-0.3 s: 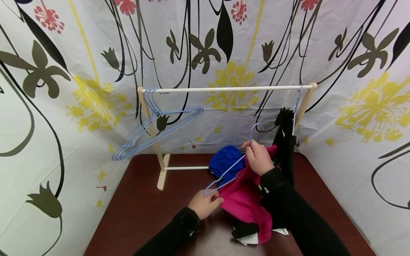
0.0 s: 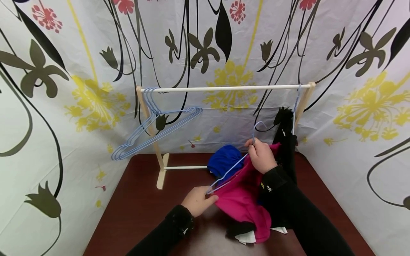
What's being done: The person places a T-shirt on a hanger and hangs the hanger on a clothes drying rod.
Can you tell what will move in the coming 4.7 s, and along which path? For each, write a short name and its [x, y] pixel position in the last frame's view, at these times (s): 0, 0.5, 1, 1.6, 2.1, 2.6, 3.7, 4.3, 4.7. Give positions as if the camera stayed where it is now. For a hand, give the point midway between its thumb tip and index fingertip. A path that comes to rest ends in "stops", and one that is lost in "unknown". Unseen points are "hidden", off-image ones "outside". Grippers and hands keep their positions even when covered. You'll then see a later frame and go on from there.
pink T-shirt: [243, 198] [241, 199] [239, 201] [237, 205] [238, 205] [237, 204] [239, 199] [244, 205] [244, 199]
light blue wire hanger: [245, 157] [246, 157] [243, 161] [235, 163] [236, 163] [237, 163] [236, 161] [245, 161] [252, 155]
left hand: [217, 199] [211, 197] [218, 188] [228, 182] [234, 185] [230, 190] [230, 189] [240, 189] [248, 194]
right hand: [251, 145] [252, 146] [246, 151] [236, 160] [236, 159] [241, 158] [259, 147] [246, 150] [253, 143]

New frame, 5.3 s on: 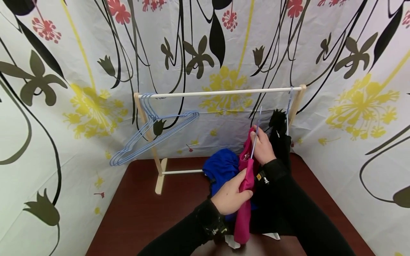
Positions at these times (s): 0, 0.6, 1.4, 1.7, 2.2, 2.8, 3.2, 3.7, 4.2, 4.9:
pink T-shirt: [247, 185] [255, 164] [256, 158] [257, 159] [253, 162] [254, 155] stops
light blue wire hanger: [255, 141] [263, 124] [265, 123] [263, 123] [260, 123] [262, 119] stops
left hand: [255, 179] [264, 158] [269, 150] [270, 153] [256, 161] [232, 175] [211, 182] [175, 177] [148, 143] [149, 147]
right hand: [256, 128] [266, 114] [269, 118] [270, 123] [263, 127] [217, 162] [221, 174] [237, 178] stops

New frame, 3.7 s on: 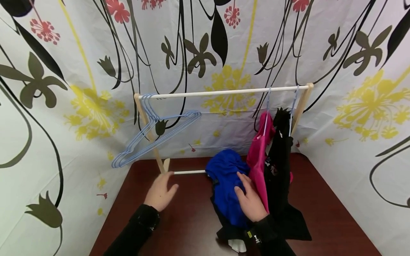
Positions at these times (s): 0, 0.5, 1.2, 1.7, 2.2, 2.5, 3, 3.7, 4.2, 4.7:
blue T-shirt: [227, 181] [227, 181] [227, 181] [227, 181] [227, 181] [227, 181] [227, 181] [227, 181] [227, 181] [224, 169]
light blue wire hanger: hidden [162, 129] [165, 129] [168, 128] [169, 128] [166, 126] [167, 134] [185, 158] stops
left hand: [177, 179] [149, 145] [150, 148] [153, 153] [155, 156] [152, 155] [154, 164] [170, 188] [173, 193] [174, 191]
right hand: [239, 180] [240, 180] [240, 183] [240, 186] [242, 187] [242, 186] [242, 185] [240, 185] [215, 178] [208, 170]

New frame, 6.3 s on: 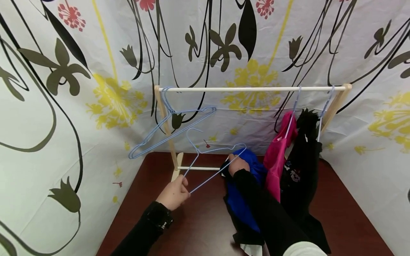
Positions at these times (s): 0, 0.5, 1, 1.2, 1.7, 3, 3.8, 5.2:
blue T-shirt: [247, 184] [246, 191] [249, 195] [250, 196] [250, 195] [251, 202] [251, 202] [251, 209]
light blue wire hanger: [205, 162] [202, 160] [206, 163] [208, 163] [211, 165] [217, 165] [226, 163] [236, 165]
left hand: [190, 191] [186, 189] [186, 192] [188, 192] [191, 193] [196, 192] [207, 190] [217, 190]

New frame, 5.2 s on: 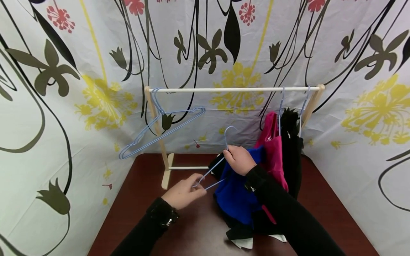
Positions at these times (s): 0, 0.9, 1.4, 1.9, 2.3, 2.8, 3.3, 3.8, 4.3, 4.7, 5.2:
blue T-shirt: [237, 191] [239, 191] [238, 191] [235, 190] [232, 190] stops
light blue wire hanger: [224, 161] [226, 161] [228, 160] [234, 157] [237, 156] [238, 156] [237, 158] [235, 160] stops
left hand: [207, 185] [223, 192] [220, 195] [207, 193] [199, 191] [194, 192] [199, 186] [208, 176] [217, 170] [223, 177] [221, 180]
right hand: [230, 155] [233, 154] [234, 154] [241, 151] [243, 149] [243, 149] [242, 152] [240, 152] [234, 157] stops

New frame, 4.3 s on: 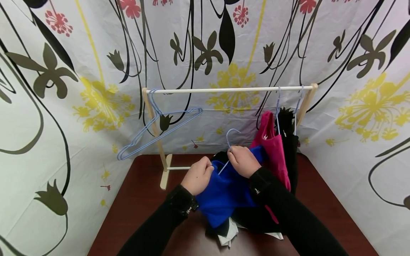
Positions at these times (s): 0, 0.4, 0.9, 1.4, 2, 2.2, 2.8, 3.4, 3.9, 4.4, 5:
blue T-shirt: [226, 190] [226, 190] [228, 190] [226, 190] [226, 187] [226, 187] [225, 188] [224, 186] [225, 188] [229, 186] [239, 177]
light blue wire hanger: [228, 161] [229, 161] [230, 159] [228, 158] [226, 158] [226, 157] [221, 159] [217, 157] [224, 162] [228, 156] [246, 151]
left hand: [214, 169] [220, 176] [218, 179] [214, 181] [209, 182] [208, 183] [202, 185] [201, 184] [203, 190] [216, 185] [243, 190]
right hand: [231, 156] [232, 156] [233, 153] [233, 157] [251, 154] [252, 152] [268, 150] [264, 148] [268, 143] [248, 147] [250, 145]

